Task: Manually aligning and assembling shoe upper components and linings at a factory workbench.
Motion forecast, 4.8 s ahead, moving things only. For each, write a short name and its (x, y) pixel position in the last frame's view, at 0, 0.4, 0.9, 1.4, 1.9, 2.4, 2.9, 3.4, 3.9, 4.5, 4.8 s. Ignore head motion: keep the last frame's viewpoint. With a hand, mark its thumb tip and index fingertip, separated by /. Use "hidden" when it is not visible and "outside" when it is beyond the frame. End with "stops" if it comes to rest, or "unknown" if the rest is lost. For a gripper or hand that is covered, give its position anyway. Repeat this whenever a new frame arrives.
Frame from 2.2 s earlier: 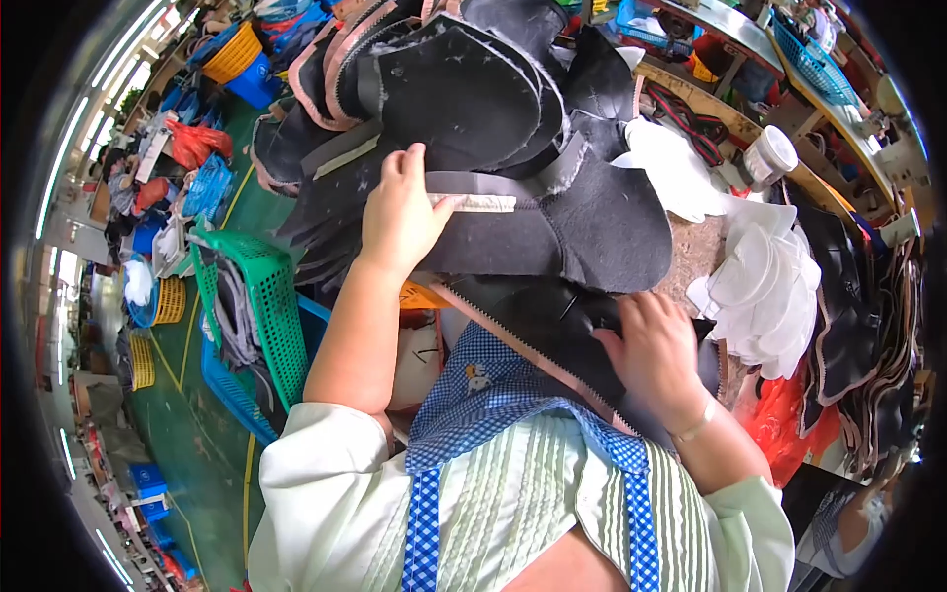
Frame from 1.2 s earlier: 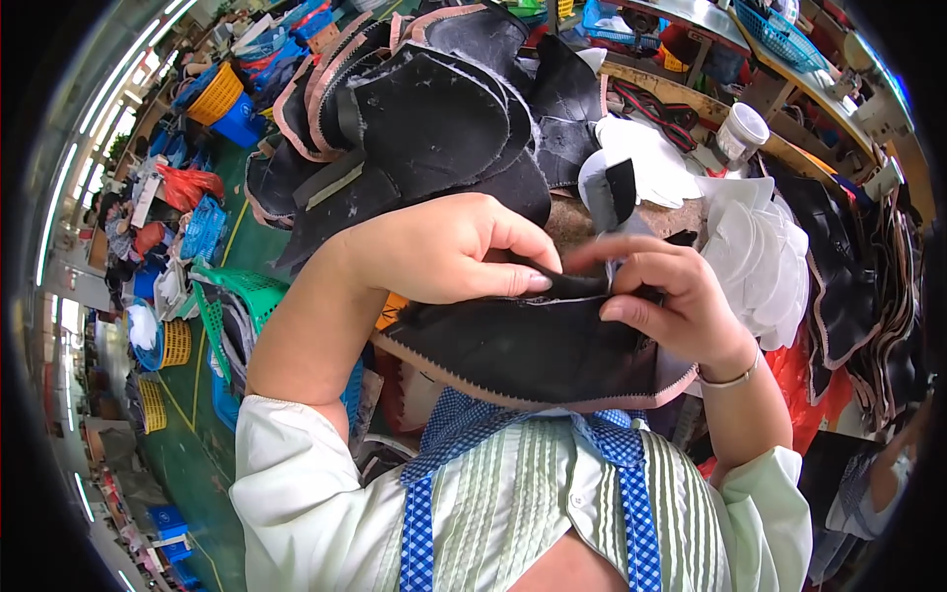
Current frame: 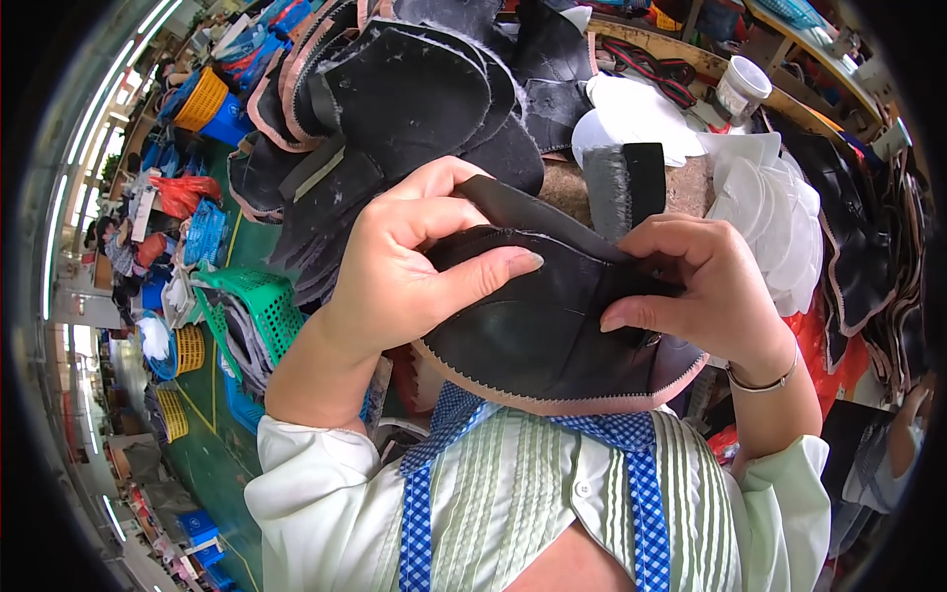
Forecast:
black leather shoe upper with pink trim: (555, 323) (557, 320) (556, 325) (572, 331) (580, 337) (596, 327) (600, 324) (590, 321) (583, 323) (554, 349) (606, 294)
black and grey fur lining: (570, 225) (613, 208) (637, 195) (627, 201) (638, 210) (628, 199) (616, 190) (637, 192) (639, 211) (640, 218) (639, 185)
left hand: (525, 270)/(517, 245) (516, 265)/(499, 247) (510, 266)/(486, 256) (527, 266)/(495, 261) (546, 280)/(514, 268) (554, 283)/(506, 274) (550, 301)/(474, 296) (544, 305)/(535, 255) (559, 271)/(577, 239) (551, 324)/(576, 264) (528, 218)/(560, 180)
right hand: (608, 322)/(625, 263) (603, 321)/(625, 270) (601, 322)/(647, 288) (601, 334)/(627, 266) (626, 331)/(675, 308) (660, 303)/(690, 284) (676, 307)/(707, 294) (659, 313)/(696, 296) (647, 325)/(664, 288) (664, 343)/(667, 273) (660, 275)/(664, 217)

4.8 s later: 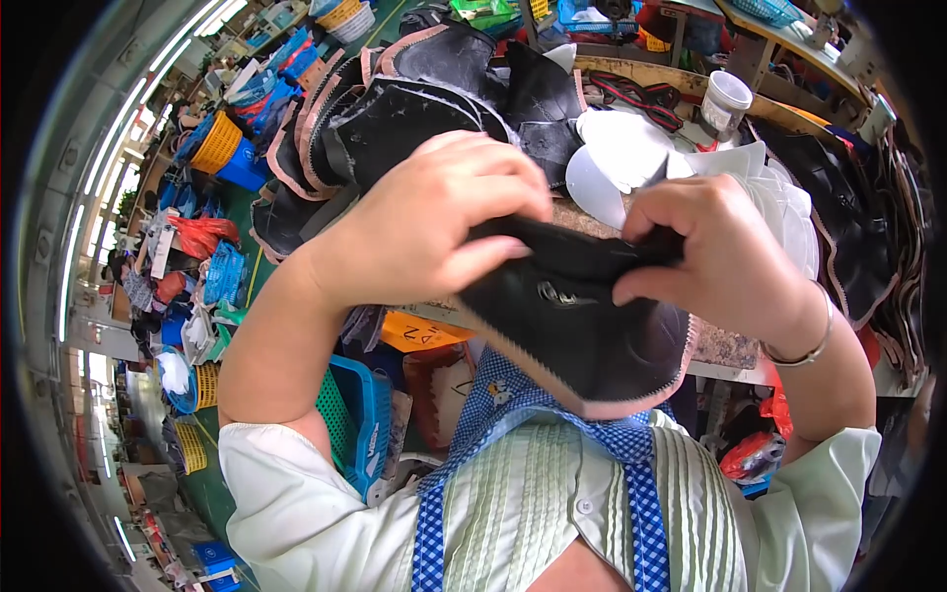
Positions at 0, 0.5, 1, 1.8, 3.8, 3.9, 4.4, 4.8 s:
black leather shoe upper with pink trim: (584, 318) (576, 312) (577, 353) (565, 358) (592, 398) (598, 394) (612, 391) (620, 385)
black and grey fur lining: (602, 220) (591, 169) (605, 213) hidden hidden hidden (623, 249) (619, 242)
left hand: (513, 258)/(536, 224) (518, 216)/(538, 195) (516, 298)/(519, 233) (535, 321)/(518, 262) (583, 323)/(587, 287) (595, 311)/(585, 282) (573, 274)/(595, 244) (551, 265)/(549, 232)
right hand: (635, 297)/(632, 245) (639, 273)/(623, 154) (658, 303)/(682, 256) (638, 250)/(667, 235) (634, 296)/(663, 280) (608, 280)/(652, 259) (616, 307)/(640, 269) (625, 340)/(661, 267)

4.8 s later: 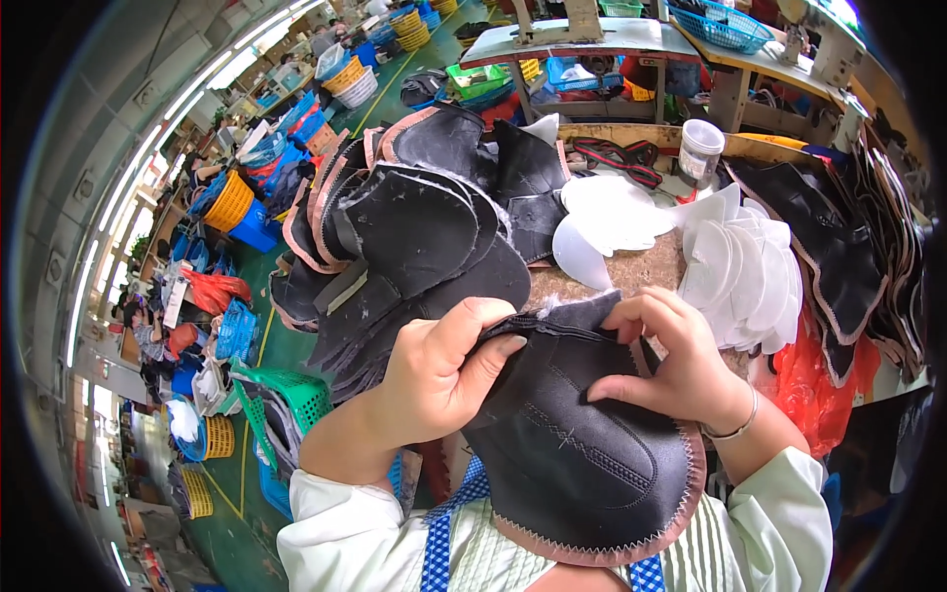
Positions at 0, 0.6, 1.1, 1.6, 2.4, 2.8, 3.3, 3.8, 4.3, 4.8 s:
black leather shoe upper with pink trim: (584, 429) (590, 385) (588, 378) (576, 393) (615, 320) (579, 403) (572, 406) (582, 332) (561, 409) (574, 407)
black and grey fur lining: (577, 311) (574, 273) (565, 292) (542, 309) (682, 317) (579, 355) (602, 358) (609, 376) (587, 364) (597, 358)
left hand: (516, 335)/(513, 310) (510, 324)/(509, 296) (501, 349)/(482, 328) (498, 359)/(471, 343) (502, 351)/(515, 319) (539, 392)/(557, 355) (595, 371)/(582, 325) (593, 390)/(592, 370) (580, 361)/(557, 342) (587, 364)/(565, 343)
right hand: (594, 392)/(622, 326) (637, 332)/(644, 310) (633, 294)/(656, 282) (650, 323)/(649, 308) (684, 268)/(699, 253) (644, 415)/(639, 395) (637, 382)/(654, 379) (633, 376)/(639, 357) (622, 361)/(624, 336) (661, 347)/(685, 314)

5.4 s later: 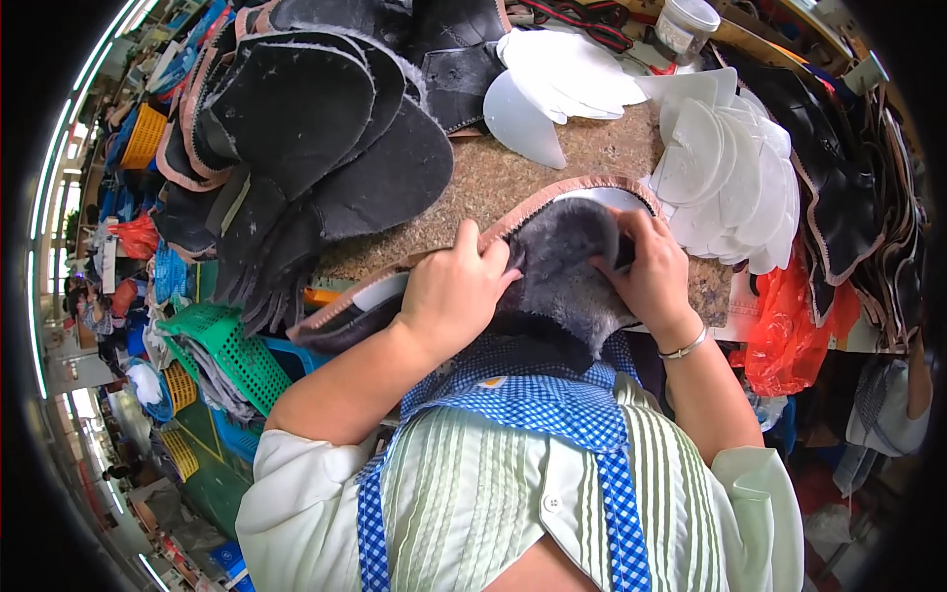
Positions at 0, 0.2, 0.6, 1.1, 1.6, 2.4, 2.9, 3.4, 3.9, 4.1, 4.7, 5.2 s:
black leather shoe upper with pink trim: (525, 333) (526, 328) (513, 329) (525, 335) (516, 336) (573, 227) (606, 160) (546, 381) (525, 391) (520, 399) (448, 430) (505, 361)
black and grey fur lining: (536, 274) (525, 274) (517, 270) (509, 268) (501, 273) hidden hidden hidden hidden hidden (552, 257) (534, 174)
left hand: (512, 279)/(487, 265) (507, 268)/(478, 246) (501, 262)/(459, 239) (484, 318)/(502, 268) (474, 313)/(486, 268) (502, 264)/(497, 222) (535, 237)/(540, 199) (445, 334)/(452, 303) (541, 310)/(474, 295) (539, 306)/(499, 276) (461, 349)/(445, 316) (434, 373)/(449, 343)
right hand: (602, 263)/(616, 223) (597, 236)/(647, 180) (578, 257)/(564, 214) (569, 241)/(613, 178) (596, 325)/(577, 285) (680, 282)/(606, 206) (588, 283)/(595, 199) (700, 305)/(747, 86) (614, 261)/(626, 232) (637, 244)/(633, 218) (626, 308)/(653, 282) (644, 382)/(616, 356)

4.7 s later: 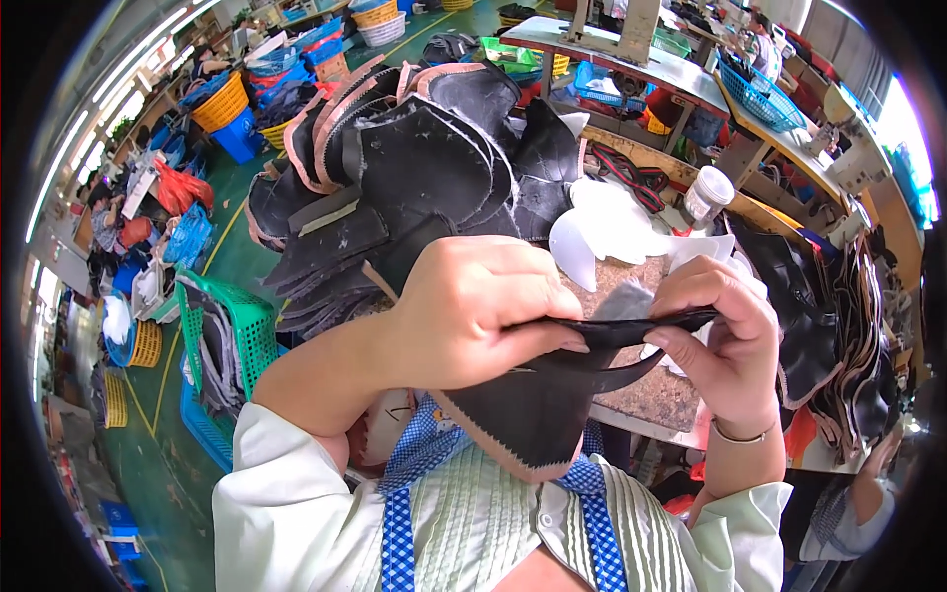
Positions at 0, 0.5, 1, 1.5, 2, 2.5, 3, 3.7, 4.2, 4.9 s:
black leather shoe upper with pink trim: (540, 392) (594, 344) (535, 408) (532, 396) (548, 371) (533, 397) (554, 386) (803, 296) (776, 282) (793, 307)
black and grey fur lining: (621, 303) (628, 267) (629, 306) hidden hidden hidden (650, 313) hidden hidden hidden
left hand: (560, 346)/(573, 317) (548, 352)/(578, 325) (584, 339)/(604, 318) (590, 320)/(601, 306) (557, 310)/(556, 303) (597, 319)/(564, 312) (576, 315)/(526, 282) (531, 356)/(534, 349) (452, 272)/(439, 233) (545, 213)/(560, 178)
right hand: (645, 337)/(659, 318) (651, 372)/(646, 337) (631, 344)/(638, 315) (626, 320)/(631, 306) (651, 292)/(650, 279) (605, 360)/(602, 307) (674, 368)/(680, 344) (856, 291)/(863, 262) (789, 299)/(807, 275) (612, 336)/(620, 293)

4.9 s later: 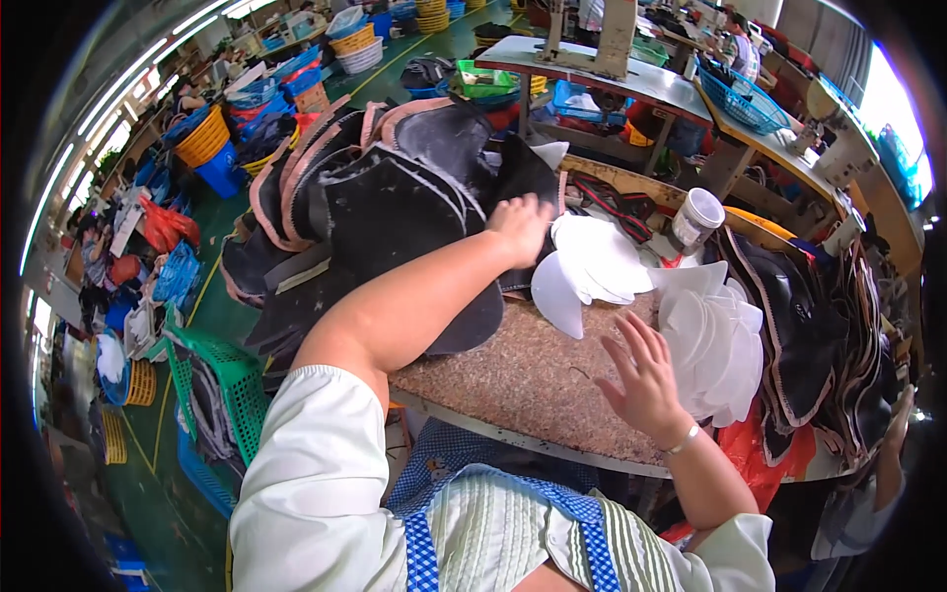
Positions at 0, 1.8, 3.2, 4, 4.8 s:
black leather shoe upper with pink trim: (525, 207) (591, 366) (563, 367) (534, 380) (514, 372)
bluish-white toe stiffener: (556, 296) hidden (470, 387) (447, 375) (413, 341)
left hand: (528, 253)/(542, 214) (569, 349)/(619, 293) (459, 369)/(445, 356) (431, 354)/(424, 330) (537, 470)/(562, 436)
right hand: (603, 382)/(609, 338) (653, 284)/(656, 262) (493, 403)/(495, 391) (637, 372)/(641, 363) (690, 338)/(689, 330)

